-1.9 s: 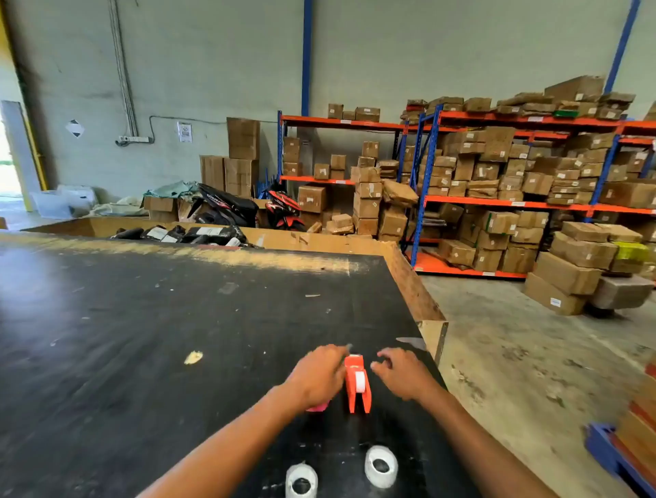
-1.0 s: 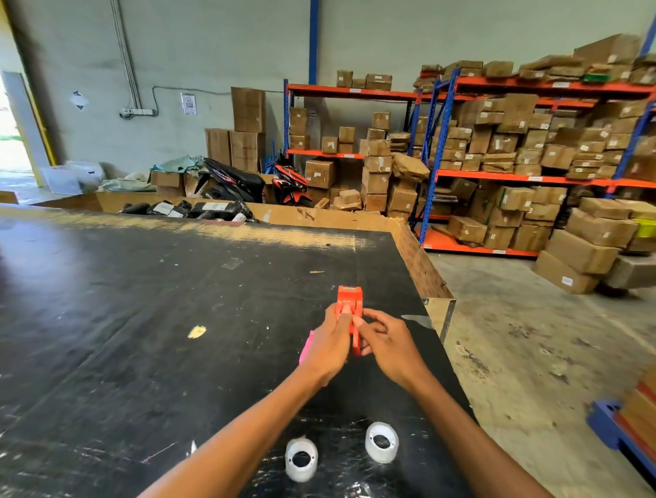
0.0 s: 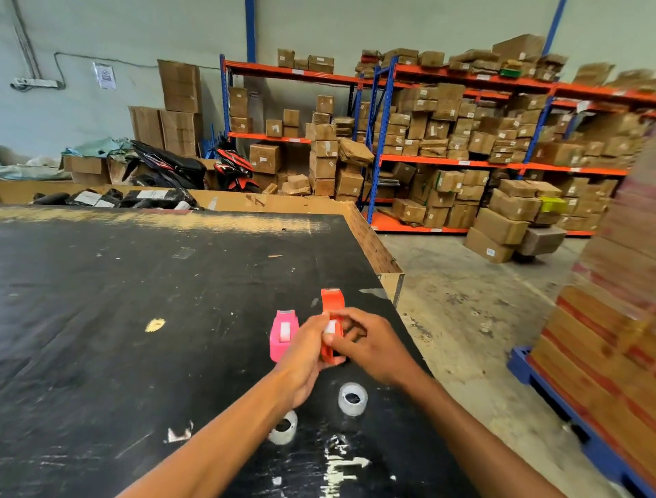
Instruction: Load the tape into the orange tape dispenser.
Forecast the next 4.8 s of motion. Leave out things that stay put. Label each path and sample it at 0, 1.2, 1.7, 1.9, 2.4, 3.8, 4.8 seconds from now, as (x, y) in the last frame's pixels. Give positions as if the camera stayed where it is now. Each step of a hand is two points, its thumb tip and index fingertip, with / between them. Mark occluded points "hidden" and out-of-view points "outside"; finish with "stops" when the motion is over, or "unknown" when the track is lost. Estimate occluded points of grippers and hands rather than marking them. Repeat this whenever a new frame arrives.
orange tape dispenser body: (331, 320) (291, 348) (294, 335) (290, 329) (278, 329) (279, 319) (291, 322)
orange dispenser side cover: hidden (331, 324) (331, 324) (331, 324) (328, 318) (254, 339) (282, 344)
clear tape roll: (353, 398) (313, 354) (301, 340) (298, 333) (283, 333) (280, 330) (291, 333)
empty white tape core: (331, 328) (400, 420) stops
left hand: (330, 314)/(350, 318) (291, 339)/(298, 349) (293, 327)/(305, 339) (289, 319)/(299, 332) (275, 318)/(293, 332) (271, 315)/(292, 304) (281, 316)/(284, 295)
right hand: (322, 338)/(321, 318) (316, 360)/(317, 322) (299, 351)/(297, 308) (327, 298)/(323, 305) (321, 326)/(320, 314) (290, 324)/(285, 309) (288, 331)/(288, 317)

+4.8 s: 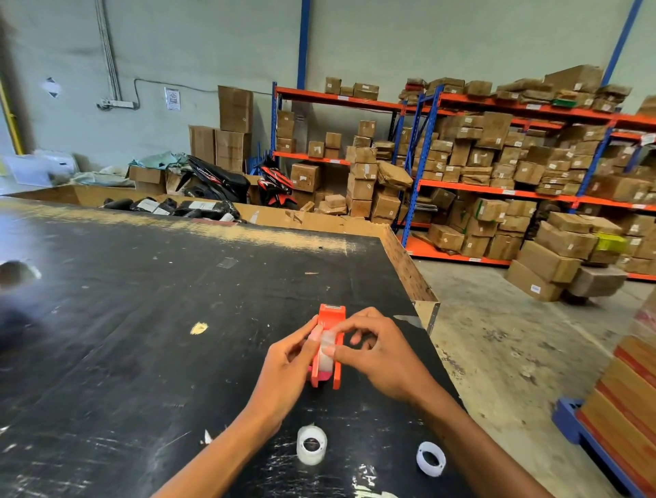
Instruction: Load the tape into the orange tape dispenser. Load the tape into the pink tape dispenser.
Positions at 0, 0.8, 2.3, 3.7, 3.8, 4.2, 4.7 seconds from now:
orange tape dispenser body: (328, 341) (334, 364) (369, 355) (366, 344) stops
orange dispenser side cover: (338, 361) (346, 377) (384, 358) hidden hidden hidden hidden
clear tape roll: (327, 351) (334, 373) (369, 356) hidden hidden hidden hidden
empty white tape core: hidden hidden (320, 348) (319, 347) (317, 347) (334, 335) (361, 357)
small clear dispenser spindle: hidden hidden hidden hidden hidden (335, 335) (356, 357)
left hand: (319, 333)/(323, 313) (341, 351)/(348, 335) (364, 351)/(378, 360) (325, 373)/(320, 343) (321, 373)/(315, 348) (314, 370)/(306, 329) (352, 347)/(358, 363)
right hand: (326, 349)/(326, 335) (346, 316)/(342, 321) (385, 346)/(372, 351) (325, 352)/(324, 343) (326, 348)/(323, 339) (330, 346)/(332, 337) (352, 361)/(350, 347)

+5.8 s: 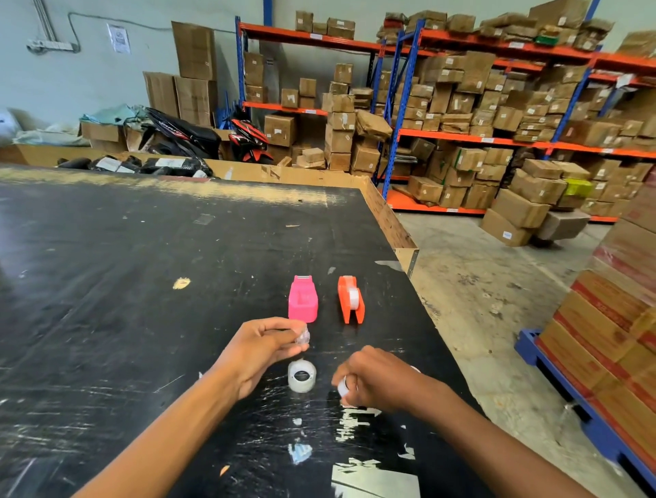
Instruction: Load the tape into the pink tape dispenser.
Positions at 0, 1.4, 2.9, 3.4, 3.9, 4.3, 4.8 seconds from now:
clear tape roll: (301, 376) (304, 322) (307, 283) (304, 295) stops
small clear dispenser spindle: (301, 336) (299, 321) hidden hidden hidden hidden hidden
left hand: (299, 334)/(308, 328) (292, 314)/(309, 314) (282, 283)/(297, 274) (291, 294)/(297, 286) (291, 294)/(297, 285) (305, 281)/(305, 289) (305, 286)/(303, 291)
right hand: (344, 393)/(330, 378) (301, 335)/(314, 281) (303, 278)/(308, 271) (300, 296)/(305, 293) (299, 291)/(302, 289) (306, 275)/(305, 276) (302, 272)/(303, 276)

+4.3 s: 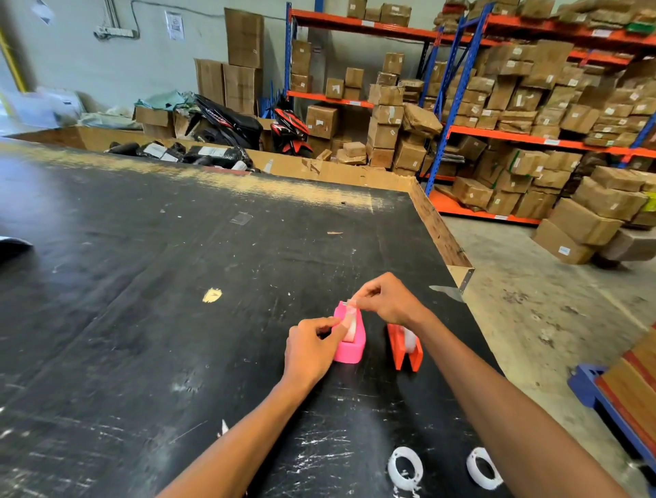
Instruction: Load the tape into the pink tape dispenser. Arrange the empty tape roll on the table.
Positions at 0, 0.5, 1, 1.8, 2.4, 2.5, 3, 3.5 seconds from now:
empty white tape core: (485, 468) (485, 468) (485, 468) (485, 468) (489, 473) (488, 472) (337, 376) (305, 347)
empty white tape core: (405, 468) (405, 468) (405, 468) (405, 468) (406, 462) (405, 463) (293, 375) (270, 338)
left hand: (353, 317)/(351, 322) (351, 319)/(347, 323) (351, 319)/(351, 322) (350, 315)/(338, 306) outside/(432, 432) outside/(423, 449) (302, 385)/(304, 367) (270, 344)/(278, 309)
right hand: (352, 303)/(351, 305) (347, 297)/(347, 300) (350, 304)/(347, 306) (388, 298)/(394, 316) (479, 489)/(467, 429) (473, 489)/(467, 443) (332, 387)/(341, 373) (308, 354)/(310, 333)

